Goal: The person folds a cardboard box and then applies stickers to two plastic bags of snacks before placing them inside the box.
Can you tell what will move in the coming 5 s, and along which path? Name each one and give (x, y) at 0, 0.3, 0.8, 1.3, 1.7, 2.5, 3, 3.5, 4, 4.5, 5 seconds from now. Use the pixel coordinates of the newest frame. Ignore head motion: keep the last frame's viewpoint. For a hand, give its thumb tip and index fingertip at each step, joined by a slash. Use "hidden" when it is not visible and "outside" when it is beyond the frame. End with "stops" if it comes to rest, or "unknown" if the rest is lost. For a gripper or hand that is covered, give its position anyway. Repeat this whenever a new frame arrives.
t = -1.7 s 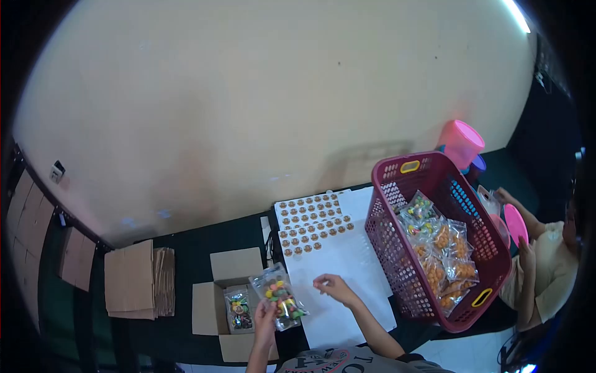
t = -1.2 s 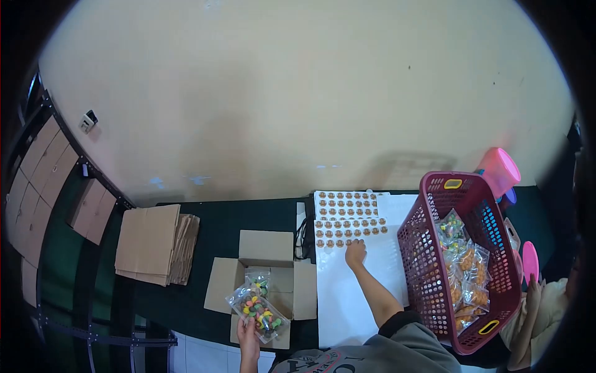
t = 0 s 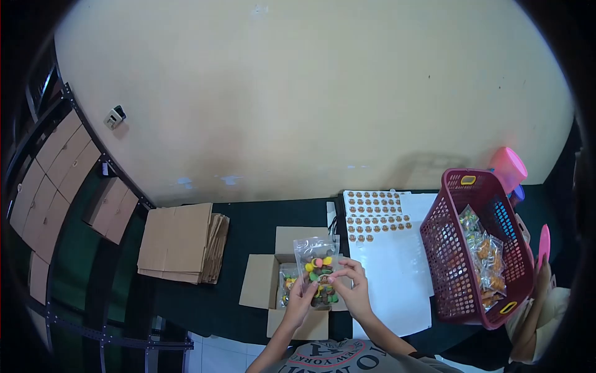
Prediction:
clear zip bag of multicolored snacks: (319, 271) (300, 286) (274, 295) (262, 292) (259, 294) (270, 301) (271, 307) (270, 314) (266, 309) stops
round orange sticker: (325, 279) (299, 294) (274, 301) (260, 297) (257, 300) (269, 306) (269, 312) (267, 320) (265, 314) stops
left hand: (315, 283)/(312, 270) (294, 297)/(294, 283) (273, 302)/(272, 288) (262, 300)/(261, 287) (259, 302)/(258, 290) (268, 306)/(268, 295) (269, 318)/(269, 299) (263, 315)/(267, 306) (262, 314)/(265, 304) (263, 315)/(264, 301) (260, 308)/(262, 302)
right hand: (329, 283)/(330, 279) (306, 296)/(309, 292) (279, 304)/(282, 302) (265, 300)/(267, 299) (266, 304)/(268, 301) (272, 309)/(281, 292) (274, 308)/(281, 301) (270, 320)/(279, 306) (271, 317)/(279, 298) (268, 310)/(275, 299) (265, 309)/(270, 292)

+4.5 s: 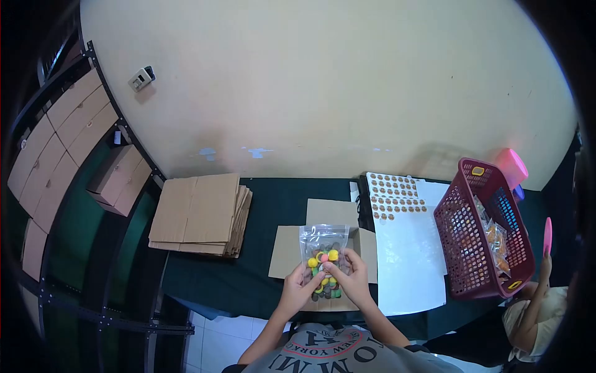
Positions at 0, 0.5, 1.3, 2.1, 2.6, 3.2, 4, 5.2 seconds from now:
clear zip bag of multicolored snacks: (324, 263) (322, 264) (321, 263) (319, 270) (314, 287) (282, 291) (316, 280) (331, 244)
left hand: (322, 273)/(320, 260) (318, 266)/(318, 261) (313, 269)/(313, 264) (297, 250)/(301, 252) (313, 273)/(311, 271) (273, 266)/(272, 268) (311, 273)/(309, 273) (309, 256)/(307, 246)
right hand: (327, 267)/(332, 256) (326, 265)/(330, 248) (328, 271)/(329, 253) (324, 273)/(330, 256) (318, 281)/(327, 278) (307, 299)/(313, 299) (319, 284)/(325, 280) (338, 258)/(335, 244)

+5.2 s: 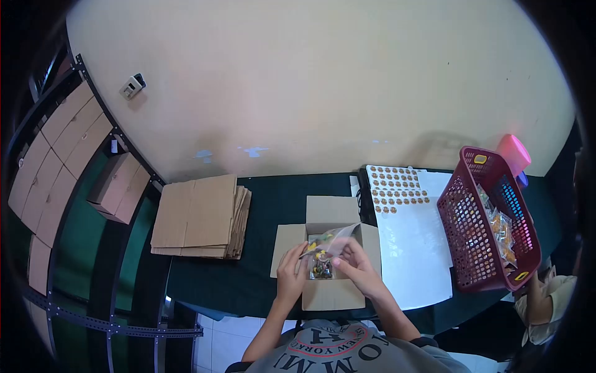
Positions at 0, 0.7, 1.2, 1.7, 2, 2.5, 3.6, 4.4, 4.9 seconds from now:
clear zip bag of multicolored snacks: (328, 244) (325, 256) (324, 252) (337, 254) stops
round orange sticker: hidden (325, 251) (325, 253) (338, 253) (333, 258) (331, 255) hidden hidden hidden
left hand: (307, 257)/(304, 246) (312, 259)/(320, 265) (319, 272)/(322, 268) (298, 273)/(299, 266) (290, 283)/(290, 277) (296, 284)/(295, 277) (383, 278)/(382, 272) (439, 274)/(437, 268) (423, 272)/(422, 264)
right hand: (335, 259)/(332, 245) (332, 260)/(322, 263) (333, 265)/(328, 268) (335, 255)/(338, 256) (333, 262)/(345, 255) (327, 263)/(337, 250) (448, 258)/(443, 254) (485, 208)/(486, 204) (474, 208)/(478, 197)

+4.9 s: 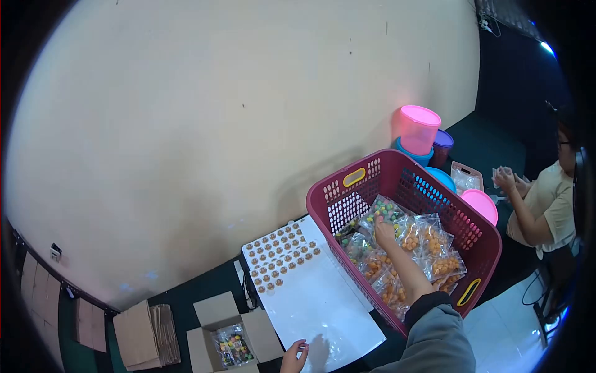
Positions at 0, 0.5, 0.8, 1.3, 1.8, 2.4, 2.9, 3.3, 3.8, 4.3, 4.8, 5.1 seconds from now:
clear zip bag of multicolored snacks: (383, 216) (363, 208) (346, 282) (296, 342) (264, 343) (246, 337) (228, 341) (214, 345) (194, 351) (186, 350) (186, 344) (191, 344)
round orange sticker: (278, 283) (278, 283) (278, 283) (278, 283) (278, 283) (278, 283) (278, 283) (278, 283) (278, 283) (278, 283) (281, 281) (224, 301)
left hand: (306, 349)/(304, 341) (296, 350)/(293, 344) (295, 353)/(296, 344) (286, 370)/(295, 369) (264, 365)/(276, 369) (247, 361)/(259, 365) (233, 361)/(242, 364) (220, 367)/(227, 363) (194, 353)/(199, 350) (185, 352)/(189, 349) (186, 347)/(190, 344) (186, 346)/(192, 343)
right hand: (378, 230)/(379, 214) (386, 186)/(385, 185) (384, 246)/(377, 247) (324, 340)/(321, 325) (277, 362)/(282, 372) (260, 358)/(261, 369) (240, 359)/(246, 371) (229, 362)/(233, 369) (214, 362)/(217, 364) (278, 284)/(282, 282) (279, 282)/(283, 279) (228, 301)/(228, 300)

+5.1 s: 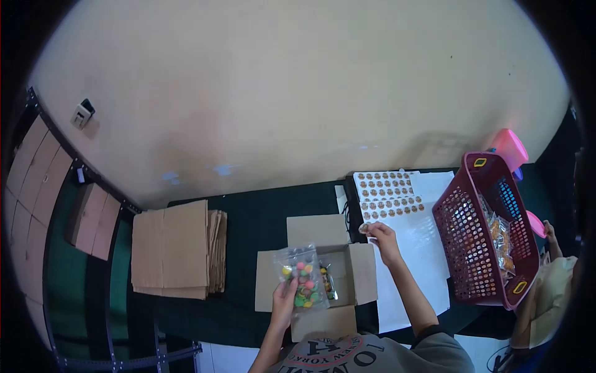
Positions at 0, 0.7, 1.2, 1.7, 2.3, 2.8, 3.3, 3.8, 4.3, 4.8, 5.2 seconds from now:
clear zip bag of multicolored snacks: (301, 279) (322, 292) (326, 290) (323, 291) (326, 292) (324, 293) (324, 293) (325, 291) (321, 293) (328, 294) (320, 294)
round orange sticker: (364, 228) (327, 299) (327, 298) (335, 300) (329, 301) (326, 302) (326, 300) (327, 299) (323, 300) (329, 303) (321, 301)
left hand: (294, 281)/(299, 277) (312, 295)/(320, 291) (323, 300)/(323, 287) (315, 293)/(321, 286) (322, 299)/(321, 285) (325, 305)/(321, 288) (326, 305)/(319, 286) (322, 299)/(320, 284) (315, 294)/(315, 290) (328, 301)/(323, 293) (315, 298)/(312, 291)
right hand: (370, 230)/(369, 228) (333, 298)/(334, 295) (333, 296)/(335, 294) (338, 297)/(339, 296) (334, 299)/(336, 298) (332, 301)/(334, 299) (338, 299)/(352, 279) (329, 303)/(332, 288) (329, 304)/(329, 295) (332, 299)/(330, 291) (331, 304)/(328, 294)

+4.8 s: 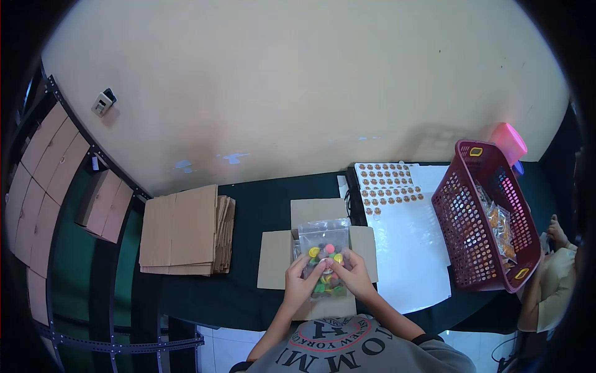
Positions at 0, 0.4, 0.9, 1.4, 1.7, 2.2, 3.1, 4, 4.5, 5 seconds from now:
clear zip bag of multicolored snacks: (325, 258) (317, 258) (319, 261) (321, 261) (320, 261) (314, 259) (324, 257) (320, 264) (316, 279) (295, 275)
left hand: (324, 264)/(320, 258) (312, 262)/(311, 257) (314, 265)/(315, 256) (324, 279)/(321, 266) (322, 275)/(320, 265) (307, 262)/(313, 261) (319, 267)/(314, 264) (292, 248)/(295, 248) (319, 259)/(318, 258) (279, 246)/(278, 249)
right hand: (328, 263)/(327, 256) (327, 267)/(325, 258) (327, 272)/(325, 261) (326, 263)/(326, 258) (327, 260)/(326, 260) (322, 261)/(324, 263) (326, 262)/(324, 252) (324, 277)/(324, 260) (323, 268)/(329, 265) (317, 276)/(324, 275)

